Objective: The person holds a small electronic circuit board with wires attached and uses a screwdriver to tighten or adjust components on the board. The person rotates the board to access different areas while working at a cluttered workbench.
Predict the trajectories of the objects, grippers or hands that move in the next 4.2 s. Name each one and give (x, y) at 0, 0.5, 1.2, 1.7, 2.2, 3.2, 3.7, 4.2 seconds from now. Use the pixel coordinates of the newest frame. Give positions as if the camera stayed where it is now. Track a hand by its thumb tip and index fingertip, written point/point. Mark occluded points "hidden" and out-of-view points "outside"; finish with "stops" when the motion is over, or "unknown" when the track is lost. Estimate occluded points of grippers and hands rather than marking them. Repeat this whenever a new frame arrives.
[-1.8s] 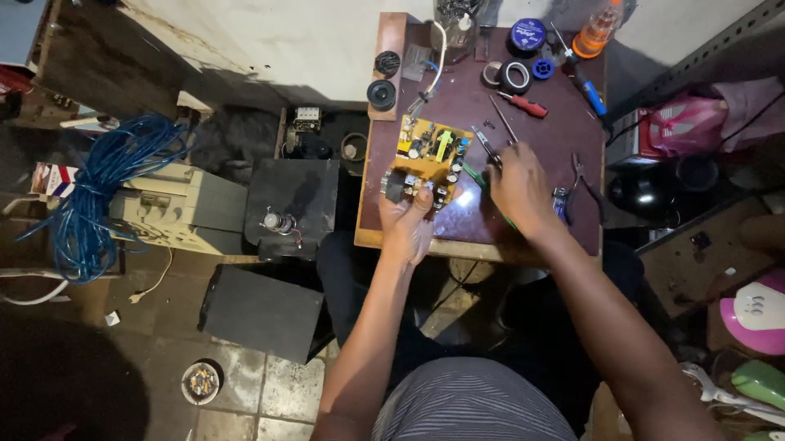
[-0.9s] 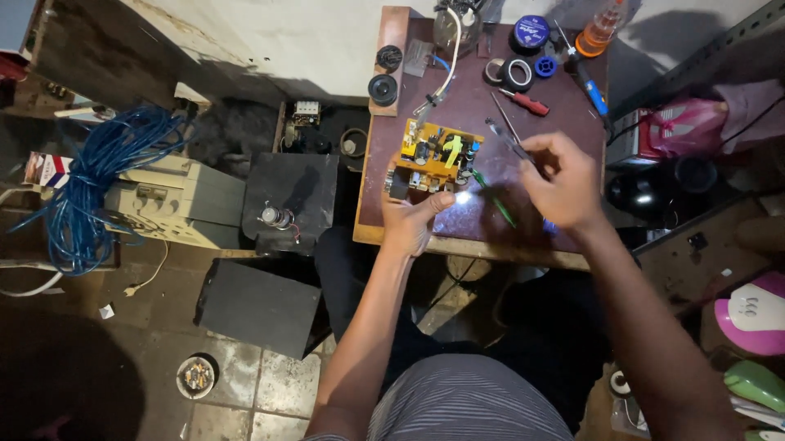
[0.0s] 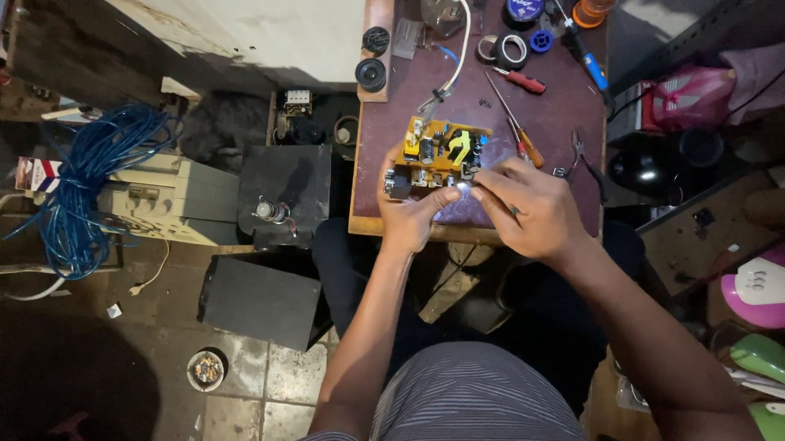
yellow circuit board with wires: (439, 156) (441, 158) (447, 156) (450, 158) (448, 156) (449, 157) (451, 155) (456, 152)
slim metal utility knife: (488, 187) (489, 191) (491, 195) (495, 195) (498, 191) (500, 194) stops
left hand: (465, 191)/(420, 141) (465, 193)/(424, 144) (469, 194)/(427, 145) (471, 193)/(429, 145) (469, 194)/(429, 144) (470, 191)/(428, 137) (467, 187)/(422, 136) (467, 188)/(439, 147)
right hand: (479, 184)/(467, 179) (478, 187)/(468, 182) (477, 193)/(470, 186) (481, 191)/(476, 184) (494, 193)/(479, 181) (492, 198)/(479, 186) stops

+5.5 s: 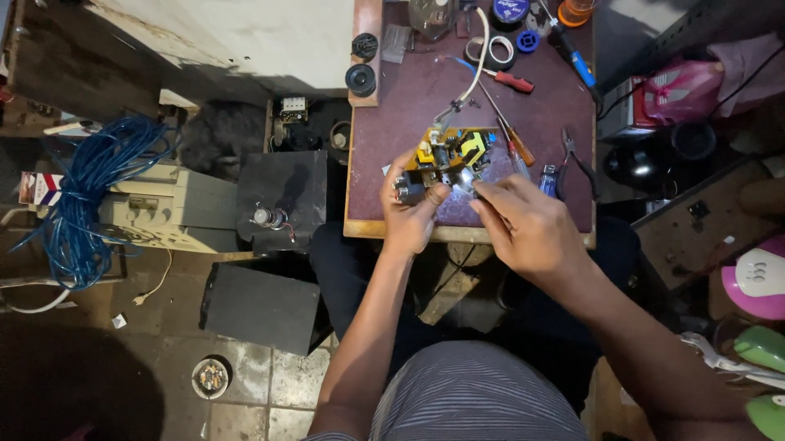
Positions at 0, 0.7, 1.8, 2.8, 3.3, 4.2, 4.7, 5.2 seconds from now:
yellow circuit board with wires: (449, 159) (451, 153) (463, 153) (466, 161) (466, 160) (462, 159) (462, 163) (463, 165)
slim metal utility knife: (476, 191) (474, 190) (470, 186) (506, 179) (508, 177) (500, 179) stops
left hand: (451, 182)/(419, 144) (458, 184)/(428, 142) (459, 182)/(439, 145) (464, 190)/(448, 155) (464, 190)/(453, 155) (462, 193)/(443, 152) (464, 188)/(447, 164) (464, 188)/(448, 165)
right hand: (475, 202)/(468, 190) (479, 199)/(470, 188) (485, 196)/(477, 184) (506, 182)/(470, 188) (509, 179)/(469, 176) (499, 178)/(459, 179) (495, 185)/(458, 182) (494, 184)/(457, 180)

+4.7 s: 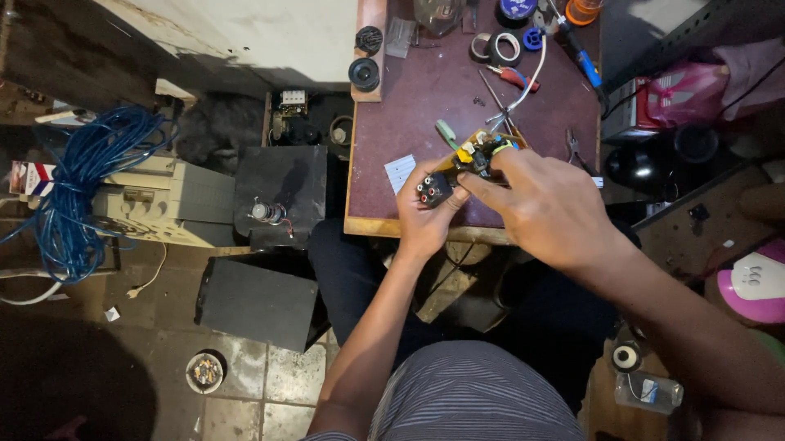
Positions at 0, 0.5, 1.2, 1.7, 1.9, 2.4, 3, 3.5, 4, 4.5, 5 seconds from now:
yellow circuit board with wires: (470, 162) (471, 164) (457, 151) (470, 148) (482, 146) (506, 145) (522, 189) (506, 184) stops
slim metal utility knife: (505, 180) (507, 181) (530, 176) (545, 172) (570, 154) (588, 159) (644, 225) (615, 219) (621, 220) (620, 219) (617, 215)
left hand: (471, 187)/(454, 163) (471, 187)/(455, 163) (455, 177)/(440, 146) (455, 171)/(454, 153) (415, 167)/(461, 148) (450, 177)/(475, 157) (469, 221)/(472, 166) (478, 189)/(482, 159) (478, 188)/(479, 160) (495, 192)/(479, 166) (490, 197)/(479, 164)
right hand: (505, 185)/(466, 181) (504, 184)/(465, 180) (512, 187)/(492, 169) (493, 168)/(503, 160) (509, 146)/(512, 150) (526, 144)/(544, 146) (576, 200)/(573, 152) (559, 194)/(551, 150) (552, 196)/(551, 148) (545, 196)/(548, 149) (544, 194)/(546, 144)

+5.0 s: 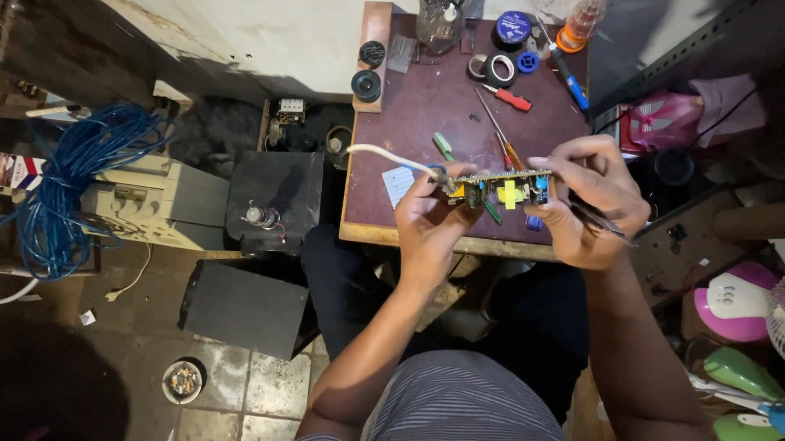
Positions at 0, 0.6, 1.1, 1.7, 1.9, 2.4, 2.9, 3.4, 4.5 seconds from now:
yellow circuit board with wires: (497, 187) (499, 187) (450, 169) (342, 200) (324, 204) (357, 209) (419, 153) (438, 160) (435, 146)
slim metal utility knife: (602, 222) (604, 219) (534, 170) (476, 191) (452, 184) (399, 169) (445, 186) (457, 195) (511, 165)
ribbed aluminium heat sink: (397, 185) (397, 185) (397, 185) (397, 185) (397, 185) (392, 163) (388, 154) stops
left hand: (485, 203)/(476, 171) (469, 212)/(475, 172) (395, 172)/(434, 163) (295, 207)/(323, 170) (280, 212)/(301, 181) (319, 214)/(341, 191) (383, 150)/(392, 151) (416, 151)/(425, 143) (406, 146)/(407, 131)
right hand: (536, 200)/(538, 155) (548, 194)/(539, 152) (487, 166)/(483, 146) (455, 197)/(461, 188) (407, 220)/(426, 201) (381, 191)/(411, 175) (448, 187)/(439, 176) (458, 200)/(450, 186) (480, 149)/(473, 150)

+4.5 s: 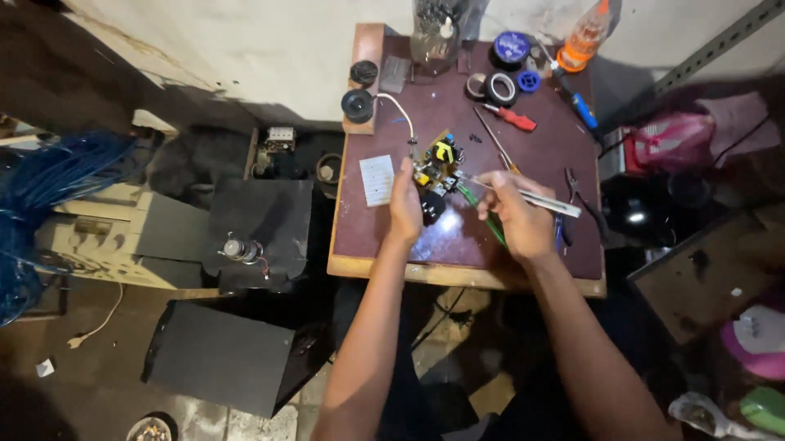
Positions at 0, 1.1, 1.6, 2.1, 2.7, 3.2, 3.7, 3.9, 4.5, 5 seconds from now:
yellow circuit board with wires: (438, 172) (440, 187) (449, 188) stops
left hand: (406, 169)/(407, 154) (414, 169)/(448, 146) (428, 172)/(460, 149) stops
right hand: (494, 178)/(485, 178) (485, 193)/(477, 191) (479, 195)/(470, 198) (478, 197)/(468, 201) (478, 195)/(469, 200) (475, 197)/(468, 202) (475, 197)/(467, 202) (472, 197)/(465, 202) (483, 194)/(473, 197) (476, 195)/(469, 200)

